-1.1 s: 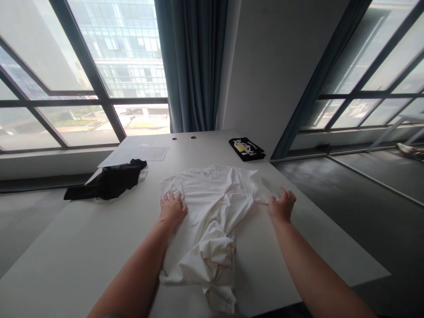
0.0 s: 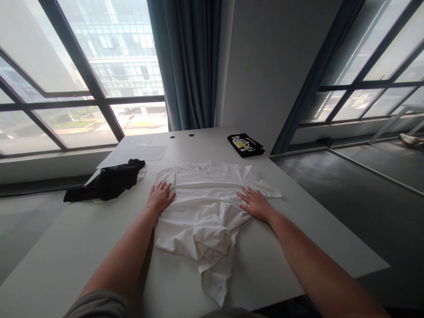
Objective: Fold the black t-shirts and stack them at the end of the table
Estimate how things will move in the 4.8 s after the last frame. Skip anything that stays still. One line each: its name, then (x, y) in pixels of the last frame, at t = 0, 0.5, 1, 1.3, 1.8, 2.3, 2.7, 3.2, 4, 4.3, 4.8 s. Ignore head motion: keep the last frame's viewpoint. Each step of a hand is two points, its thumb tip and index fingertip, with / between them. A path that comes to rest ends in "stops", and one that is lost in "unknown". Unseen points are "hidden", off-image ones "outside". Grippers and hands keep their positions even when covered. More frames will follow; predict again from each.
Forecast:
white t-shirt: (204, 214) (206, 215) (206, 221) (207, 223) (207, 223) (207, 222) (208, 218) (207, 214) stops
left hand: (174, 194)/(171, 184) (190, 235)/(193, 228) (178, 239)/(175, 242) (167, 200)/(167, 203) (191, 188)/(182, 181) (182, 181)/(181, 175) (181, 176)/(181, 172) (177, 175)/(178, 172) (176, 198)/(176, 197) (176, 194)/(179, 194) (180, 198)/(179, 189)
right hand: (241, 205)/(237, 194) (220, 223)/(216, 220) (240, 236)/(237, 237) (219, 204)/(214, 202) (206, 193)/(206, 184) (218, 181)/(220, 174) (220, 171)/(221, 166) stops

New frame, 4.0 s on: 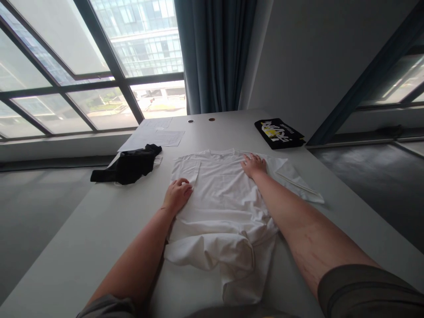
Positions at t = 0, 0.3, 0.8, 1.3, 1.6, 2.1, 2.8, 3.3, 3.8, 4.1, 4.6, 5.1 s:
left hand: (191, 190)/(191, 189) (192, 186)/(195, 186) (195, 191)/(195, 180) (194, 193)/(191, 182) (193, 193)/(191, 182) unknown

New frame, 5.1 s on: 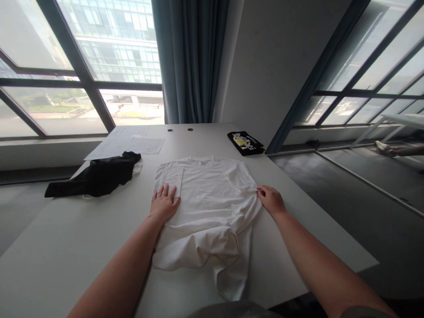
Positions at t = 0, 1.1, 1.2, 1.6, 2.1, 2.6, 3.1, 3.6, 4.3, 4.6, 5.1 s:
white t-shirt: (206, 211) (207, 212) (207, 212) (208, 211) (206, 210) (207, 212) (205, 209) (203, 200) (202, 193) (204, 188) (206, 187)
right hand: (259, 192)/(256, 189) (231, 167)/(233, 162) (231, 166)/(234, 161) (226, 169)/(229, 163) (220, 170)/(222, 164) (221, 173)/(223, 166) (218, 168)/(220, 163) (215, 163)/(218, 157) (218, 159)/(218, 154) (244, 184)/(237, 179) (236, 232)/(232, 224)

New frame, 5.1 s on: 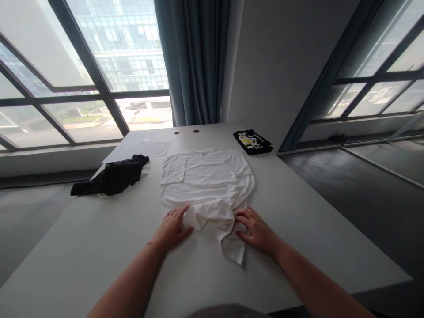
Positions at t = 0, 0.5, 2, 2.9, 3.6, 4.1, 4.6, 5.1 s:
white t-shirt: (207, 187) (206, 192) (209, 205) (210, 205) (209, 206) (212, 203) stops
left hand: (189, 224)/(190, 206) (174, 228)/(174, 228) (183, 200)/(176, 188) (176, 199)/(167, 190) (177, 195)/(170, 192) (181, 175)/(180, 173) (183, 177)/(180, 171) (183, 176)/(180, 169)
right hand: (237, 232)/(233, 225) (251, 218)/(250, 220) (235, 202)/(233, 191) (240, 207)/(237, 194) (241, 206)/(238, 196) (239, 170)/(236, 169) (233, 178)/(233, 169) (232, 171)/(232, 165)

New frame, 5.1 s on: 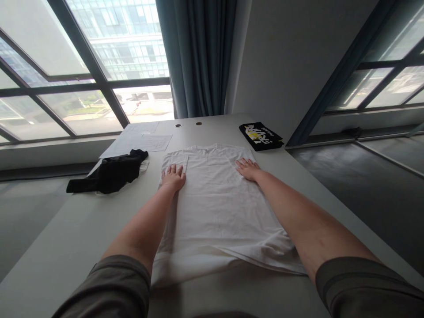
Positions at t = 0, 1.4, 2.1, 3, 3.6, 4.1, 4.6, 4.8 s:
white t-shirt: (213, 200) (212, 193) (210, 193) (210, 197) (215, 217) (216, 216) (216, 212) (216, 212)
left hand: (184, 173)/(181, 166) (183, 167)/(181, 161) (195, 208)/(200, 198) (151, 256)/(150, 250) (126, 291)/(141, 268) (145, 278)/(146, 279) (225, 250)/(222, 228) (224, 256)/(223, 233)
right hand: (236, 168)/(237, 161) (247, 193)/(242, 182) (252, 213)/(246, 199) (291, 249)/(273, 238) (329, 283)/(308, 265) (298, 269)/(291, 265) (234, 246)/(233, 222) (233, 248)/(231, 226)

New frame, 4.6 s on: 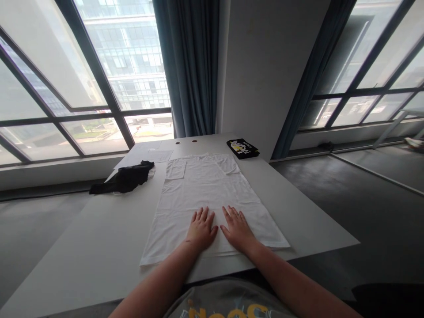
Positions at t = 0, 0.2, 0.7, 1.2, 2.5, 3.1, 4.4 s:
left hand: (216, 227)/(214, 212) (216, 230)/(215, 215) (211, 244)/(214, 227) (182, 245)/(181, 229) (156, 236)/(154, 231) (154, 239)/(156, 233) (146, 241)/(147, 234)

